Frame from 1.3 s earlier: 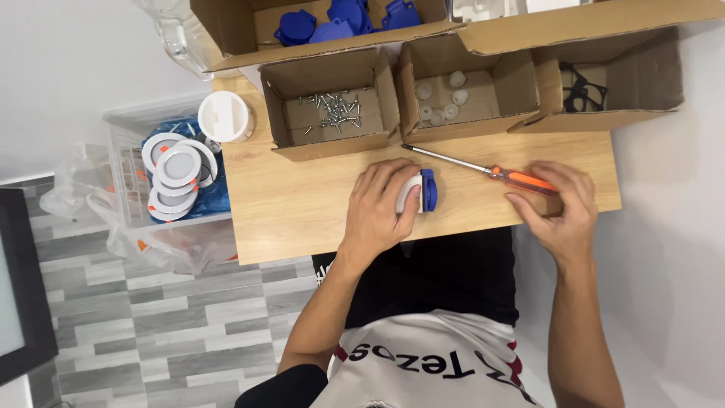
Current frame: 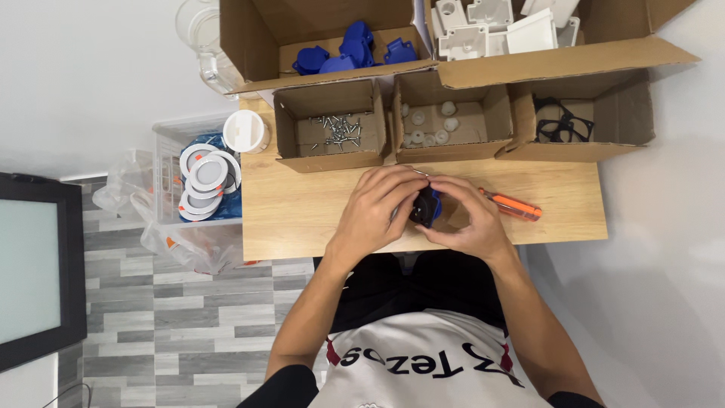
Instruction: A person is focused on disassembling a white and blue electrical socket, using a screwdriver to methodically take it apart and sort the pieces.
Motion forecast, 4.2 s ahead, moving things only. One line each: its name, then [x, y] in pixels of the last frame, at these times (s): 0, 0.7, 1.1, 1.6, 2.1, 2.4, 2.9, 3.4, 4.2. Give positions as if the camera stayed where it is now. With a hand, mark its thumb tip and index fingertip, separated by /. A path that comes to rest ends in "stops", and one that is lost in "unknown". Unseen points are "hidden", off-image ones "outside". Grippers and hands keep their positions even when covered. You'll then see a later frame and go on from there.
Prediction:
blue socket with black core: [427, 205] [438, 204] [449, 203] [440, 204] [458, 202] [441, 207] [389, 201] [384, 195] [398, 184]
orange-handled screwdriver: [481, 194] [481, 194] [481, 194] [481, 194] [481, 194] [481, 194] [471, 192] [468, 218] [448, 250]
white socket housing: [401, 207] hidden hidden [385, 192] [385, 192] [385, 192] hidden hidden hidden
black rubber gasket: [421, 206] [433, 205] [454, 179] hidden hidden hidden hidden hidden hidden
left hand: [417, 191]/[426, 183] [435, 184]/[433, 187] [437, 166]/[442, 175] [536, 97]/[572, 76] [456, 206]/[448, 163] [447, 232]/[428, 176] [378, 216]/[381, 181] [363, 192]/[391, 167] [376, 178]/[399, 154]
right hand: [417, 223]/[430, 182] [427, 227]/[457, 178] [432, 226]/[472, 179] [429, 229]/[463, 182] [434, 218]/[476, 181] [425, 227]/[454, 183] [459, 203]/[473, 182] [473, 224]/[465, 215] [456, 275]/[448, 245]

